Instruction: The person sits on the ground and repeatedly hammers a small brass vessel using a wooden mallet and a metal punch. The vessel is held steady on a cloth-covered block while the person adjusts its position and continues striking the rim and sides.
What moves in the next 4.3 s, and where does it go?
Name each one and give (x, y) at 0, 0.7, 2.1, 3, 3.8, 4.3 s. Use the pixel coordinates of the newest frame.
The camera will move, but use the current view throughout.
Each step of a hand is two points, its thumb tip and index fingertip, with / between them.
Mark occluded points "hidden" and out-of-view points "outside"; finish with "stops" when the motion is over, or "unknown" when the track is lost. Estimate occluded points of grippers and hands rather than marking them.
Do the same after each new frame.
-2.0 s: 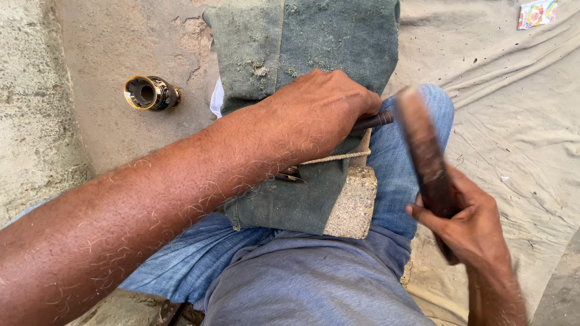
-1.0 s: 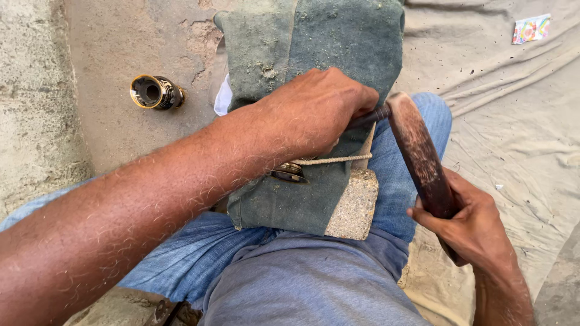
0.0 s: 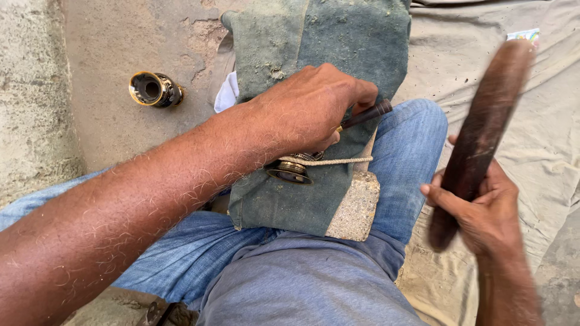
dark wooden mallet stick: (478, 145) (494, 132) (494, 111) (531, 62) (500, 61) (525, 34)
dark-handled metal punch: (367, 115) (360, 110) (345, 100) (328, 92) (318, 84) (308, 78)
left hand: (331, 122)/(364, 106) (330, 132)/(362, 100) (322, 128)/(345, 90) (313, 123)/(335, 75) (304, 122)/(322, 75) (299, 117)/(309, 73)
right hand: (423, 191)/(440, 148) (434, 181)/(458, 138) (448, 170)/(467, 147) (458, 152)/(483, 114) (467, 139)/(488, 87) (478, 125)/(505, 82)

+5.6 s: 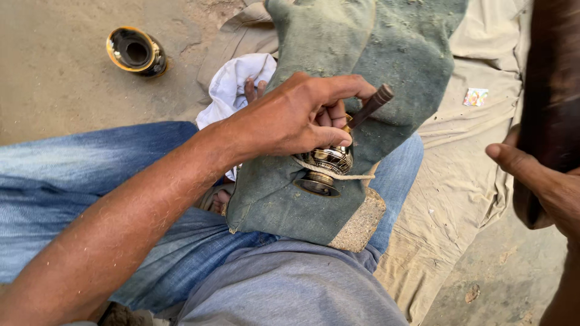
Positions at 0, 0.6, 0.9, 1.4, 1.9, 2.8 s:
dark wooden mallet stick: (553, 104) (470, 120) (490, 87) (474, 119) (533, 109) (539, 120)
dark-handled metal punch: (368, 108) (363, 109) (360, 105) (356, 107) (373, 108) (369, 104)
left hand: (348, 142)/(374, 98) (344, 142)/(367, 93) (343, 141)/(363, 95) (340, 142)/(353, 101) (353, 141)/(376, 101) (357, 140)/(370, 99)
right hand: (481, 157)/(513, 157) (475, 159)/(493, 111) (473, 151)/(499, 103) (482, 151)/(507, 113) (482, 170)/(499, 162) (488, 165)/(497, 164)

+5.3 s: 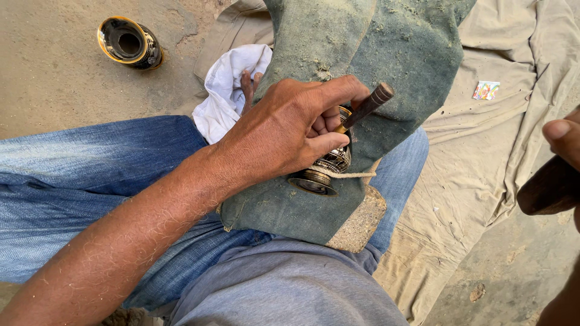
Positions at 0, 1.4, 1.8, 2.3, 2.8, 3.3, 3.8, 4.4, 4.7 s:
dark wooden mallet stick: (553, 181) (397, 199) (397, 195) (481, 205) (453, 188) (470, 181) (482, 201) (447, 176) (484, 174)
dark-handled metal punch: (364, 108) (322, 243) (344, 148) (400, 148) (396, 146) (396, 151) (399, 147) stops
left hand: (346, 142)/(365, 99) (316, 215)/(337, 202) (331, 159)/(350, 132) (373, 166)/(399, 144) (368, 164)/(403, 136) (369, 156)/(404, 140) (370, 165)/(406, 137) (372, 164)/(404, 137) (370, 165)/(402, 138)
right hand: (518, 145)/(550, 112) (376, 201)/(383, 186) (378, 202)/(382, 185) (414, 231)/(440, 199) (399, 218)/(416, 204) (414, 212)/(426, 192) (428, 210)/(448, 192) (422, 205)/(434, 187) (426, 209)/(439, 189)

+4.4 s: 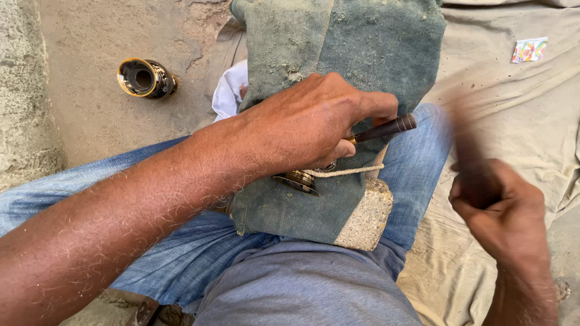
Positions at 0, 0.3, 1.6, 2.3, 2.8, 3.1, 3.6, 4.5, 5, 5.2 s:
dark wooden mallet stick: (471, 154) (520, 145) (561, 144) (546, 132) (546, 153) (526, 100) (474, 119) (529, 62) (564, 148) (566, 123)
dark-handled metal punch: (382, 130) (383, 130) (374, 121) (366, 114) (362, 111) (360, 111) (356, 110) (343, 102) (353, 108) (358, 103)
left hand: (357, 153)/(386, 119) (357, 154)/(388, 120) (348, 146)/(380, 107) (343, 142)/(372, 102) (339, 139)/(370, 96) (336, 142)/(364, 101) (333, 140)/(360, 93) (327, 137)/(349, 86) (336, 142)/(357, 93) (337, 141)/(354, 97)
right hand: (445, 191)/(456, 168) (451, 195)/(465, 170) (472, 180)/(497, 151) (467, 165)/(488, 130) (488, 162)/(526, 130) (485, 162)/(509, 124) (482, 155)/(505, 123) (498, 146)/(511, 137) (498, 155)/(538, 117) (497, 166)/(533, 132)

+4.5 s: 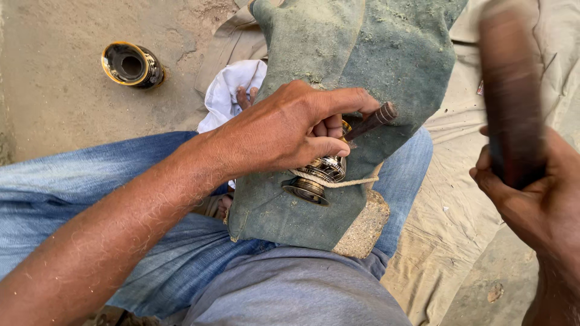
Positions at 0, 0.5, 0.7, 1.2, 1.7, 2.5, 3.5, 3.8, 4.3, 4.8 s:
dark wooden mallet stick: (512, 104) (539, 178) (538, 158) (515, 195) (394, 257) stops
dark-handled metal punch: (370, 122) (379, 130) (380, 124) (381, 118) (282, 180) (308, 220) (322, 260) (316, 231) (321, 226) (330, 144)
engraved black and brass vase: (322, 168) (322, 168) (322, 168) (322, 168) (322, 168) (376, 188) (344, 179) (344, 173) (348, 174) (348, 174)
thin beige rope: (333, 185) (333, 185) (333, 185) (333, 185) (333, 185) (337, 181) (345, 214) (343, 193) (345, 190) (361, 142)
left hand: (350, 153)/(378, 109) (357, 158)/(386, 116) (355, 157)/(376, 118) (357, 161)/(388, 110) (279, 190)/(286, 167) (306, 202)/(332, 188) (333, 249)/(336, 236) (331, 221)/(333, 205) (330, 213)/(350, 196) (321, 156)/(335, 137)
right hand: (478, 170)/(490, 164) (482, 179)/(516, 150) (478, 188)/(509, 161) (445, 218)/(469, 193) (401, 239)/(411, 225) (373, 183)/(356, 174) (341, 162)/(339, 158) (346, 155)/(337, 162) (365, 208)/(367, 199) (391, 147)/(390, 128)

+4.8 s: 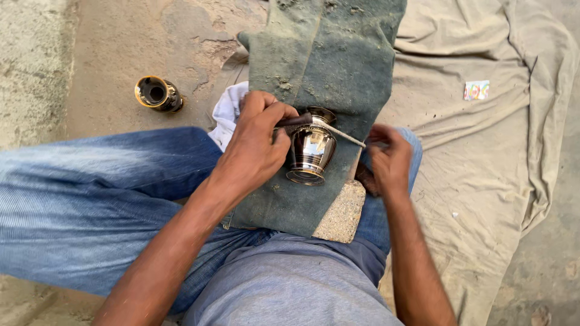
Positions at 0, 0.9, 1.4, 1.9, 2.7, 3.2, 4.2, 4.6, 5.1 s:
dark wooden mallet stick: (367, 180) (409, 167) (420, 122) (439, 98) (390, 103) (411, 71) (416, 53) (394, 53) (380, 85)
dark-handled metal punch: (293, 120) (336, 121) (342, 127) (333, 120) (323, 117) (316, 116) (302, 114) (297, 115) (293, 118)
thin beige rope: (333, 130) (353, 139) stops
left hand: (286, 131)/(297, 115) (326, 147)/(334, 117) (327, 148)/(338, 116) (321, 146)/(331, 111) (315, 144)/(321, 106) (310, 146)/(314, 109) (303, 144)/(301, 106) (299, 144)/(295, 107) (297, 144)/(293, 109)
right hand: (364, 136)/(362, 120) (390, 186)/(407, 163) (437, 174)/(438, 150) (438, 164)/(438, 138) (427, 143)/(422, 115) (427, 138)/(426, 117) (442, 116)/(435, 86) (436, 105)/(426, 70) (431, 99)/(425, 64)

